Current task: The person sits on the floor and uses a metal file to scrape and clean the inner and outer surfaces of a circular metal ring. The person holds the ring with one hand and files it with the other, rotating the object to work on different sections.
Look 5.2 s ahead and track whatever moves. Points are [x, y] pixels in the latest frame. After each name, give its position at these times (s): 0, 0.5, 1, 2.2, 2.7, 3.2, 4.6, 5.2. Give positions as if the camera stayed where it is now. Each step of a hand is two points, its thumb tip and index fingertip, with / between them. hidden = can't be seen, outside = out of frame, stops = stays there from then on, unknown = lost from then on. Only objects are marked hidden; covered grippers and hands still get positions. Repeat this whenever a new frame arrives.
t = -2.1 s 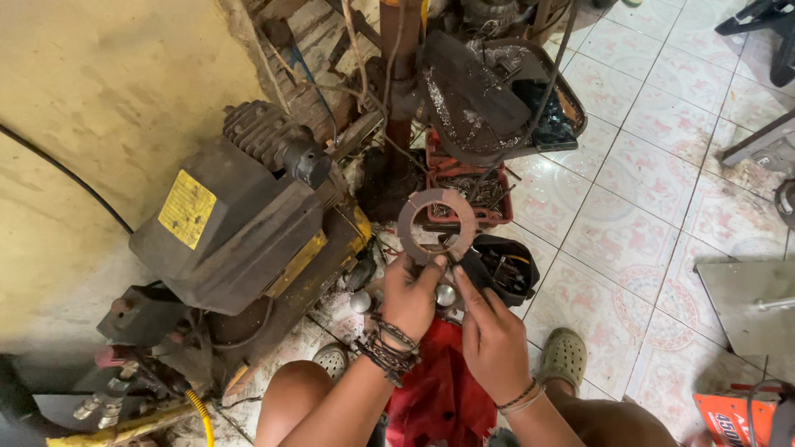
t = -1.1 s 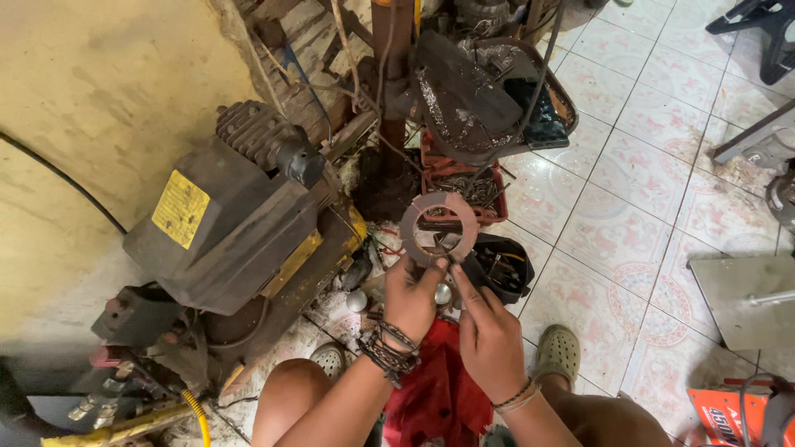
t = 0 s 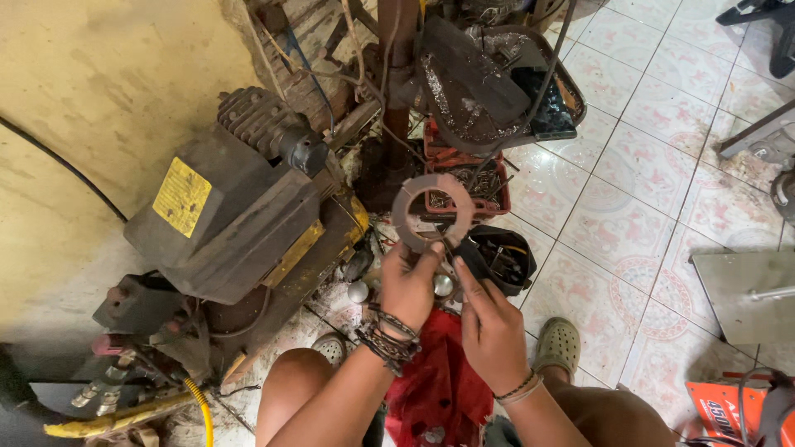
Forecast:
flat rusty metal ring: [432, 214] [435, 216] [438, 219] [423, 218] [365, 228] [405, 226] [374, 209] [421, 229]
thin metal file: [450, 252] [450, 255] [453, 254] [439, 257] [391, 276] [421, 263] [426, 262] [445, 258]
left hand: [437, 244]/[441, 243] [438, 246]/[440, 251] [439, 250]/[445, 249] [426, 247]/[429, 245] [373, 259]/[374, 244] [408, 256]/[411, 256] [382, 241]/[388, 239] [406, 250]/[416, 247]
right hand: [470, 298]/[461, 262] [467, 299]/[460, 264] [468, 299]/[460, 264] [457, 302]/[446, 264] [412, 312]/[391, 277] [443, 306]/[429, 273] [452, 309]/[440, 277] [465, 305]/[459, 274]

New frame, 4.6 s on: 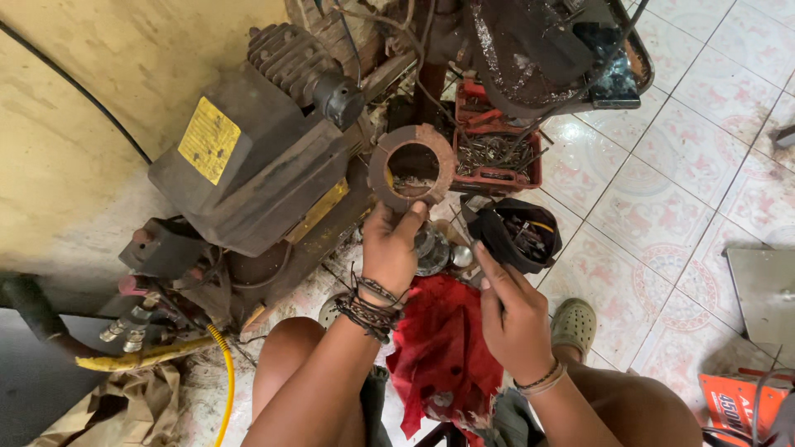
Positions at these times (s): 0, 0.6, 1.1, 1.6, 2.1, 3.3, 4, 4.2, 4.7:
flat rusty metal ring: [412, 169] [466, 194] [439, 181] [455, 189] [444, 183] [436, 173] [468, 192] [469, 190] [430, 173]
thin metal file: [465, 230] [487, 228] [469, 230] [470, 227] [466, 227] [461, 231] [490, 228] [486, 227] [463, 227]
left hand: [419, 204]/[424, 203] [449, 216]/[457, 213] [441, 216]/[444, 210] [455, 221]/[457, 206] [447, 217]/[449, 200] [441, 208]/[439, 204] [456, 215]/[453, 213] [457, 220]/[455, 197] [437, 207]/[435, 207]
right hand: [488, 282]/[479, 247] [503, 279]/[502, 246] [493, 283]/[483, 242] [493, 279]/[482, 240] [493, 281]/[477, 243] [498, 283]/[480, 244] [507, 275]/[506, 246] [502, 274]/[500, 240] [496, 284]/[478, 245]

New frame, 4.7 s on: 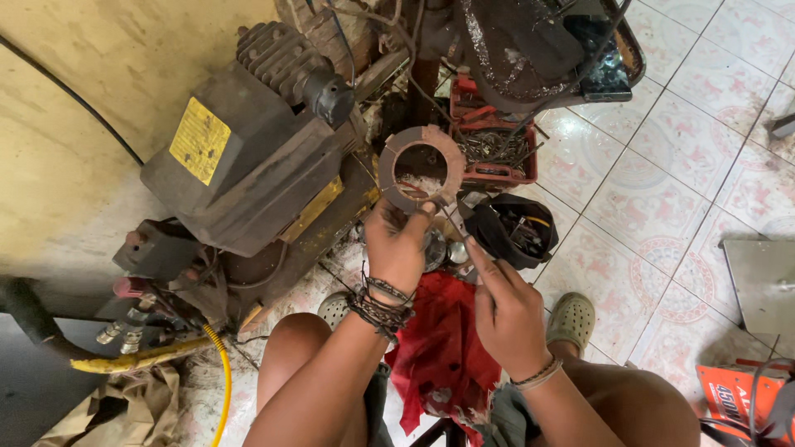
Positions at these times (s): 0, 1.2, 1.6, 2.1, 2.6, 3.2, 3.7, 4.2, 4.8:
flat rusty metal ring: [421, 170] [424, 172] [444, 179] [454, 179] [447, 192] [432, 180] [423, 175] [423, 171] [451, 194]
thin metal file: [455, 223] [456, 228] [471, 227] [468, 211] [470, 224] [473, 221] [456, 216] [443, 209] [451, 202]
left hand: [428, 204]/[427, 204] [428, 206]/[428, 195] [444, 212]/[445, 209] [450, 211]/[451, 206] [444, 224]/[448, 217] [437, 214]/[432, 202] [428, 207]/[424, 192] [430, 200]/[425, 192] [447, 225]/[446, 215]
right hand: [489, 280]/[470, 241] [490, 284]/[474, 244] [496, 274]/[491, 237] [494, 266]/[484, 222] [496, 284]/[485, 233] [494, 279]/[488, 230] [476, 272]/[467, 228] [470, 259]/[454, 216] [476, 256]/[461, 210]

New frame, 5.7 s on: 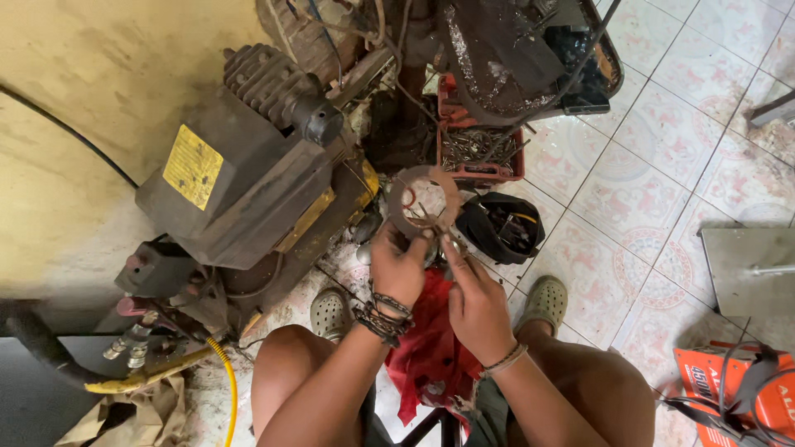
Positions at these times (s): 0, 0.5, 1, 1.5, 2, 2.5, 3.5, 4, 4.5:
flat rusty metal ring: [424, 201] [380, 183] [431, 198] [421, 194] [406, 188] [405, 194] [366, 174] [433, 202] [439, 207]
thin metal file: [434, 226] [416, 229] [466, 226] [449, 222] [434, 228] [428, 223] [422, 230] [447, 219] [476, 219]
left hand: [428, 233]/[425, 222] [389, 212]/[387, 206] [420, 222]/[421, 212] [419, 219]/[420, 211] [411, 219]/[409, 209] [409, 225]/[409, 219] [377, 205]/[372, 191] [414, 221]/[418, 217] [437, 234]/[438, 229]
right hand: [458, 277]/[441, 236] [458, 285]/[432, 250] [482, 274]/[482, 244] [474, 272]/[458, 232] [460, 276]/[440, 237] [455, 273]/[437, 235] [460, 286]/[443, 247] [476, 270]/[459, 233] [479, 266]/[487, 228]

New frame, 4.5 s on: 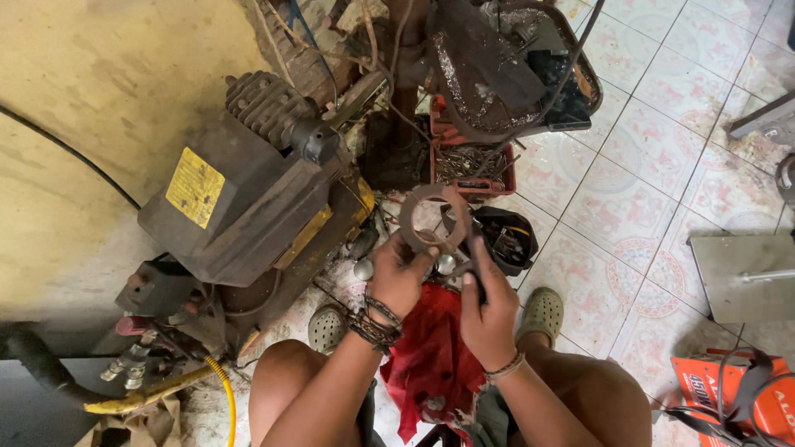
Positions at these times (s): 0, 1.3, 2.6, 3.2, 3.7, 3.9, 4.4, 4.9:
flat rusty metal ring: [434, 220] [423, 211] [401, 203] [365, 187] [428, 207] [418, 207] [424, 212] [417, 212]
thin metal file: [470, 231] [438, 231] [429, 239] [420, 242] [447, 230] [442, 233] [436, 228] [431, 233]
left hand: [433, 246]/[433, 241] [423, 239]/[423, 236] [406, 235]/[408, 230] [372, 214]/[376, 213] [412, 234]/[418, 235] [416, 236]/[420, 232] [428, 244]/[427, 236] [418, 242]/[419, 238]
right hand: [474, 276]/[480, 239] [457, 274]/[453, 237] [458, 284]/[440, 249] [457, 292]/[434, 260] [474, 274]/[458, 240] [468, 280]/[456, 242] [461, 277]/[450, 241] [456, 277]/[442, 241]

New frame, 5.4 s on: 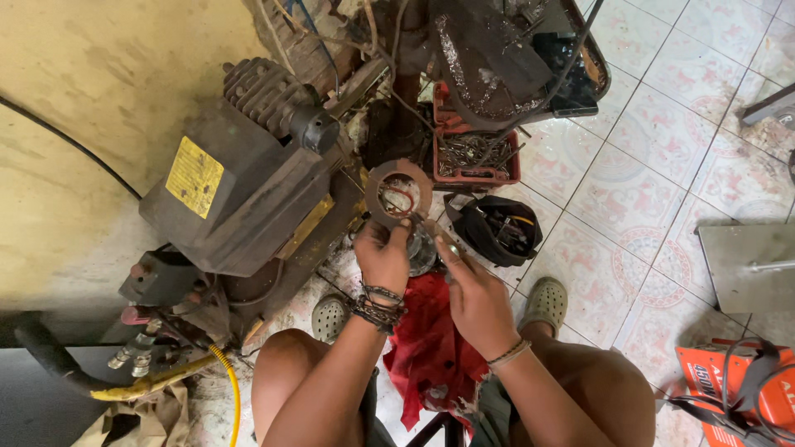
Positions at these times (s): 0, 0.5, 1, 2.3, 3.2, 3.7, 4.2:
flat rusty metal ring: [399, 194] [435, 202] [426, 199] [402, 186] [419, 192] [420, 192] [434, 202]
thin metal file: [427, 227] [447, 220] [437, 220] [442, 221] [446, 215] [436, 216] [437, 215]
left hand: [400, 224]/[405, 220] [426, 226]/[429, 225] [425, 226]/[427, 225] [403, 218]/[406, 215] [418, 220]/[416, 231] [418, 221]/[420, 219] [430, 233]/[429, 233]
right hand: [460, 275]/[437, 238] [475, 269]/[460, 233] [460, 262]/[447, 225] [469, 270]/[457, 237] [464, 263]/[457, 229] [459, 266]/[451, 234] [462, 264]/[447, 226]

